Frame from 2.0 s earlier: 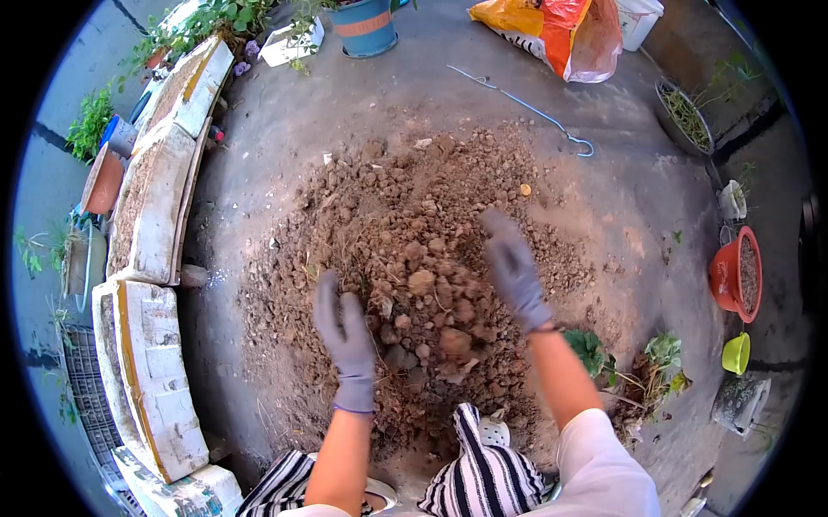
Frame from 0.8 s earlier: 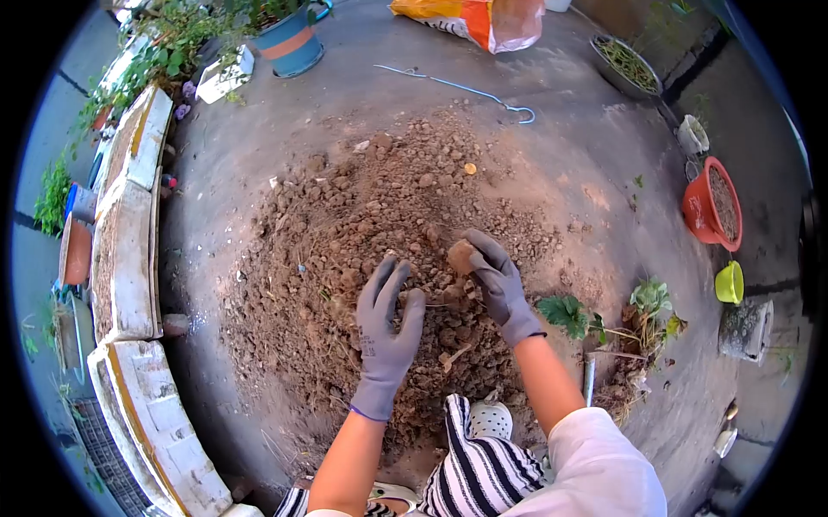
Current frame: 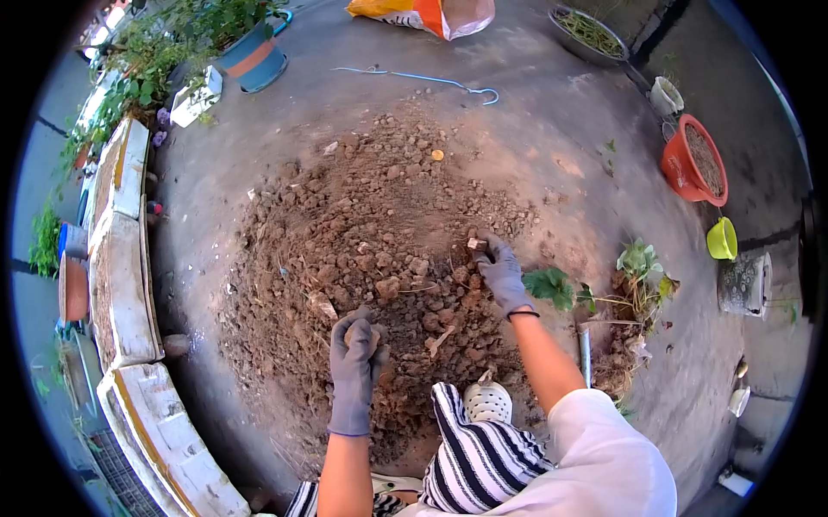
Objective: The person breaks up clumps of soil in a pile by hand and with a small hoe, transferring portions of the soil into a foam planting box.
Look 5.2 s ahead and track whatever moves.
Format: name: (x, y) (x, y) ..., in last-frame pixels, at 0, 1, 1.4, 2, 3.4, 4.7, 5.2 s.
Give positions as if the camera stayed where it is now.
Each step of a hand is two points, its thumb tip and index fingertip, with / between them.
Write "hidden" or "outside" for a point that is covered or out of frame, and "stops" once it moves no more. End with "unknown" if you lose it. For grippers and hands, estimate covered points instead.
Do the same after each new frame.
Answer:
handful of soil clods and stones: (369, 339) (136, 449) (168, 425) (223, 384) hidden hidden hidden
handful of brown soil clumps: hidden hidden hidden hidden hidden (363, 299) (331, 328)
left hand: (360, 320)/(364, 315) (112, 429)/(118, 410) (172, 390)/(182, 376) (200, 380)/(222, 377) (94, 454)/(93, 441) (356, 321)/(333, 308) (336, 330)/(314, 318)
right hand: (476, 259)/(479, 234) (343, 356)/(330, 335) (182, 369)/(202, 354) (199, 361)/(222, 374) (207, 291)/(218, 270) (387, 303)/(383, 280) (346, 325)/(333, 314)

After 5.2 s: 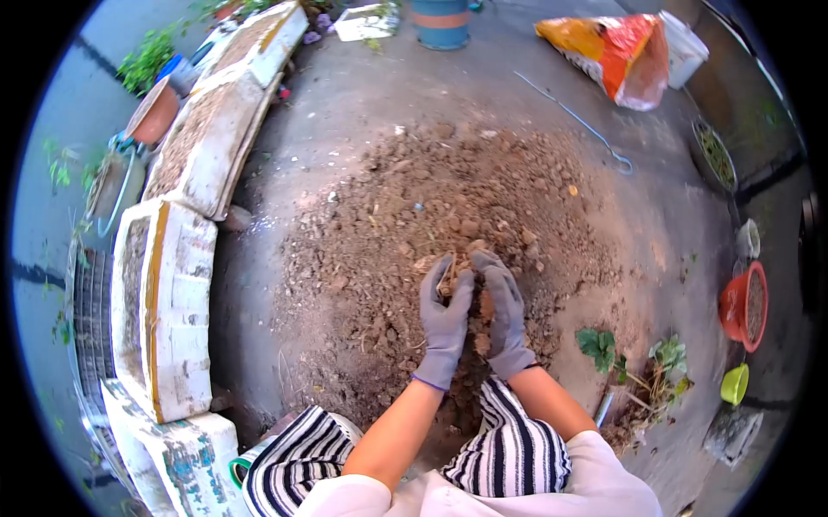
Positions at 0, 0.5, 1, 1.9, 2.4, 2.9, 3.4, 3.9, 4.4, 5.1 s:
handful of brown soil clumps: (466, 274) (158, 228) hidden hidden hidden hidden hidden hidden hidden hidden
handful of brown soil clumps: hidden hidden hidden hidden (489, 206) (341, 227) (80, 287) hidden hidden hidden
left hand: (464, 278)/(445, 259) (132, 213)/(132, 204) (74, 291)/(87, 291) (363, 221)/(353, 208) (473, 215)/(463, 202) (316, 198)/(324, 189) (62, 275)/(69, 262) (102, 244)/(114, 228) (372, 375)/(373, 386) (442, 299)/(466, 304)
right hand: (491, 276)/(482, 262) (158, 206)/(156, 178) (81, 244)/(89, 228) (591, 239)/(596, 233) (481, 215)/(475, 199) (315, 211)/(314, 196) (64, 274)/(68, 268) (221, 201)/(233, 191) (580, 369)/(582, 371) (503, 323)/(508, 291)

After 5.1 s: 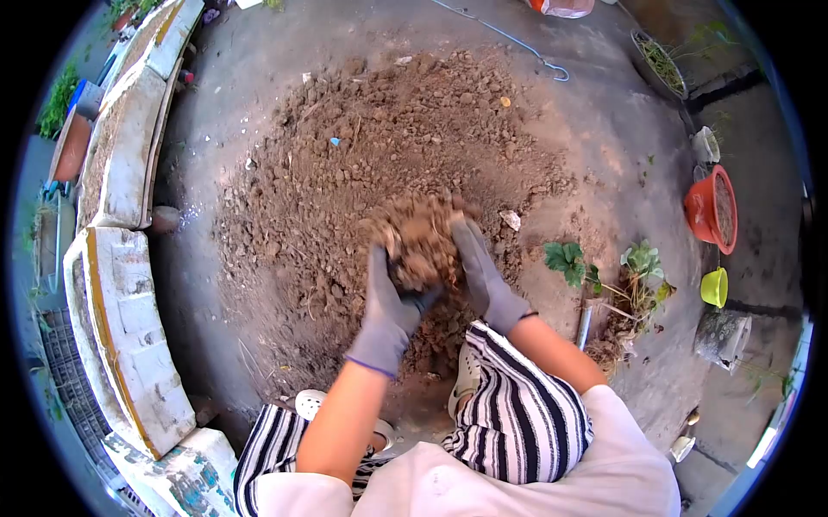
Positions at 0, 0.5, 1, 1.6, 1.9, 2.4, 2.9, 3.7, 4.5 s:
handful of brown soil clumps: hidden hidden hidden hidden (385, 176) (154, 245) hidden hidden hidden
left hand: (375, 240)/(405, 239) (268, 272)/(254, 273) (370, 202)/(350, 183) (274, 230)/(265, 213) (322, 182)/(318, 171) (308, 178)/(315, 164) unknown
right hand: (450, 252)/(449, 216) (519, 248)/(526, 226) (409, 203)/(417, 175) (514, 125)/(523, 116) (425, 125)/(422, 117) (331, 177)/(325, 163) unknown

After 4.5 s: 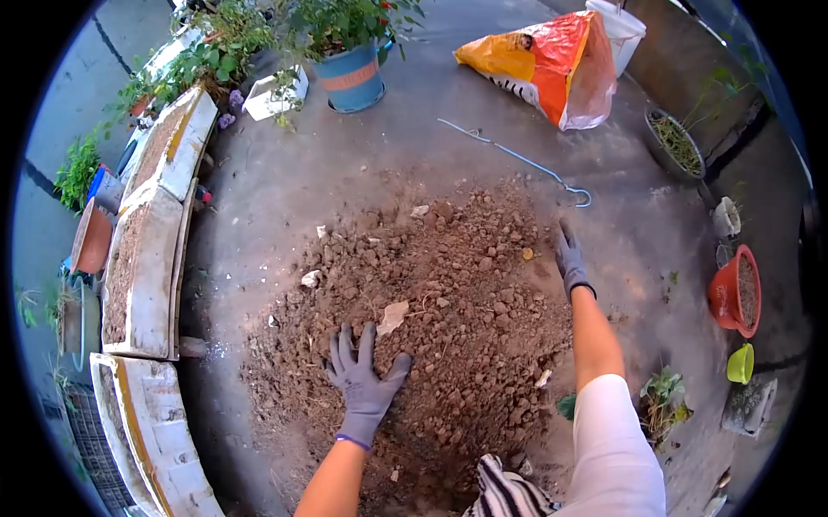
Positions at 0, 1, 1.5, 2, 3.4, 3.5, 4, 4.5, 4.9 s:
handful of brown soil clumps: hidden hidden hidden (336, 386) (257, 395) (152, 396) hidden hidden hidden
left hand: (408, 361)/(367, 326) (396, 358)/(367, 330) (392, 361)/(363, 332) (339, 398)/(327, 386) (210, 380)/(222, 356) (117, 391)/(128, 367) (88, 460)/(92, 455) (122, 480)/(121, 472) (106, 440)/(106, 429)
right hand: (556, 232)/(561, 220) (422, 194)/(440, 185) (325, 297)/(341, 274) (364, 394)/(346, 371) (239, 371)/(223, 355) (141, 377)/(133, 361) (88, 448)/(95, 452) (117, 481)/(115, 475) (90, 431)/(89, 417)

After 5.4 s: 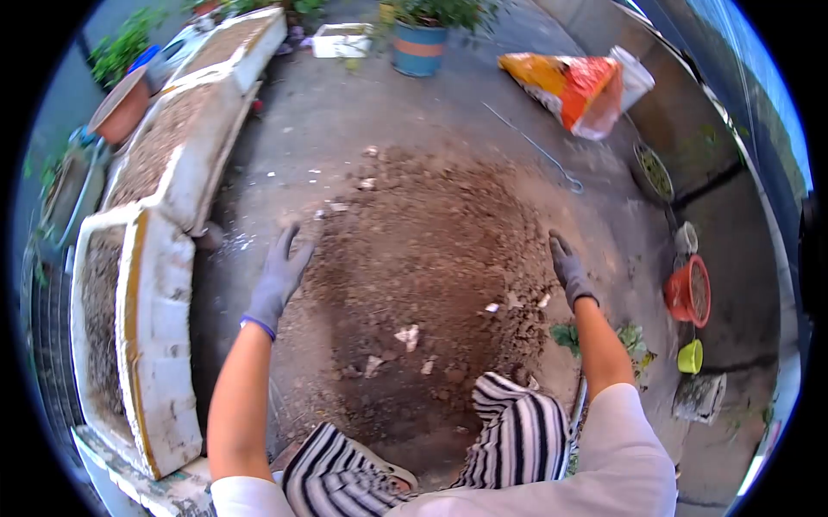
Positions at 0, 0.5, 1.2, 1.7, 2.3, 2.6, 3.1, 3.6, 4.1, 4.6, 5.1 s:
flat pale stone shard: (408, 337) (408, 337) (408, 337) (483, 317) (429, 254) (91, 220) (102, 267) hidden hidden hidden hidden
left hand: (305, 242)/(291, 225) (394, 316)/(372, 310) (424, 331)/(387, 341) (483, 315)/(470, 298) (388, 212)/(390, 206) (47, 231)/(72, 210) (78, 266)/(87, 257) (146, 264)/(153, 263) (316, 234)/(297, 223) (328, 258)/(312, 250) (326, 257)/(310, 246)
right hand: (548, 239)/(547, 232) (541, 288)/(540, 280) (542, 321)/(547, 311) (513, 300)/(510, 289) (443, 227)/(409, 191) (52, 247)/(54, 206) (68, 264)/(76, 252) (330, 180)/(336, 173) (540, 222)/(539, 221) (445, 142)/(453, 138) (379, 144)/(390, 140)

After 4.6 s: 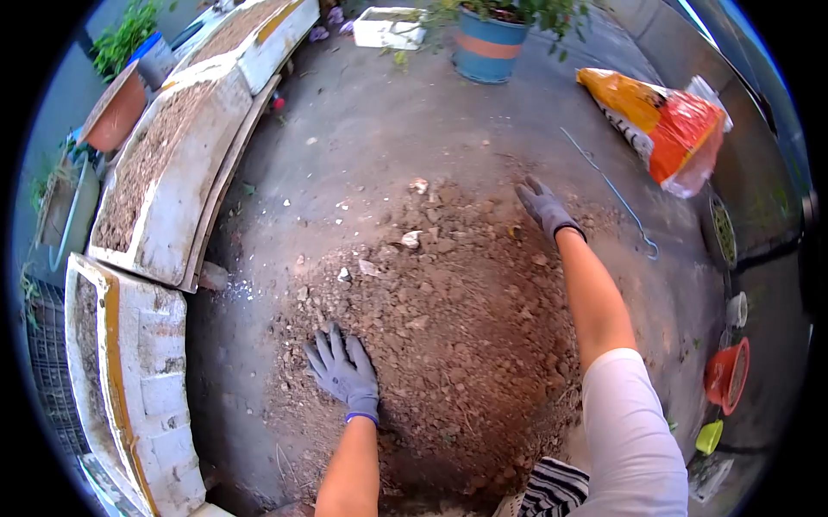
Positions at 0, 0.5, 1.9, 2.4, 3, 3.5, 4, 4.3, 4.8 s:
handful of brown soil clumps: hidden hidden hidden hidden hidden hidden (395, 422) (414, 431) (309, 471)
left hand: (351, 341)/(331, 327) (348, 341)/(329, 324) (347, 340)/(328, 325) (349, 341)/(327, 325) (350, 342)/(328, 326) (384, 409)/(364, 377) (418, 465)/(358, 412) (432, 455)/(392, 412) (336, 509)/(285, 433)
right hand: (519, 186)/(527, 178) (430, 179)/(445, 171) (422, 239)/(437, 228) (400, 425)/(395, 387) (316, 294)/(329, 271) (371, 419)/(371, 391) (393, 402)/(393, 375) (395, 457)/(396, 444) (292, 498)/(283, 471)

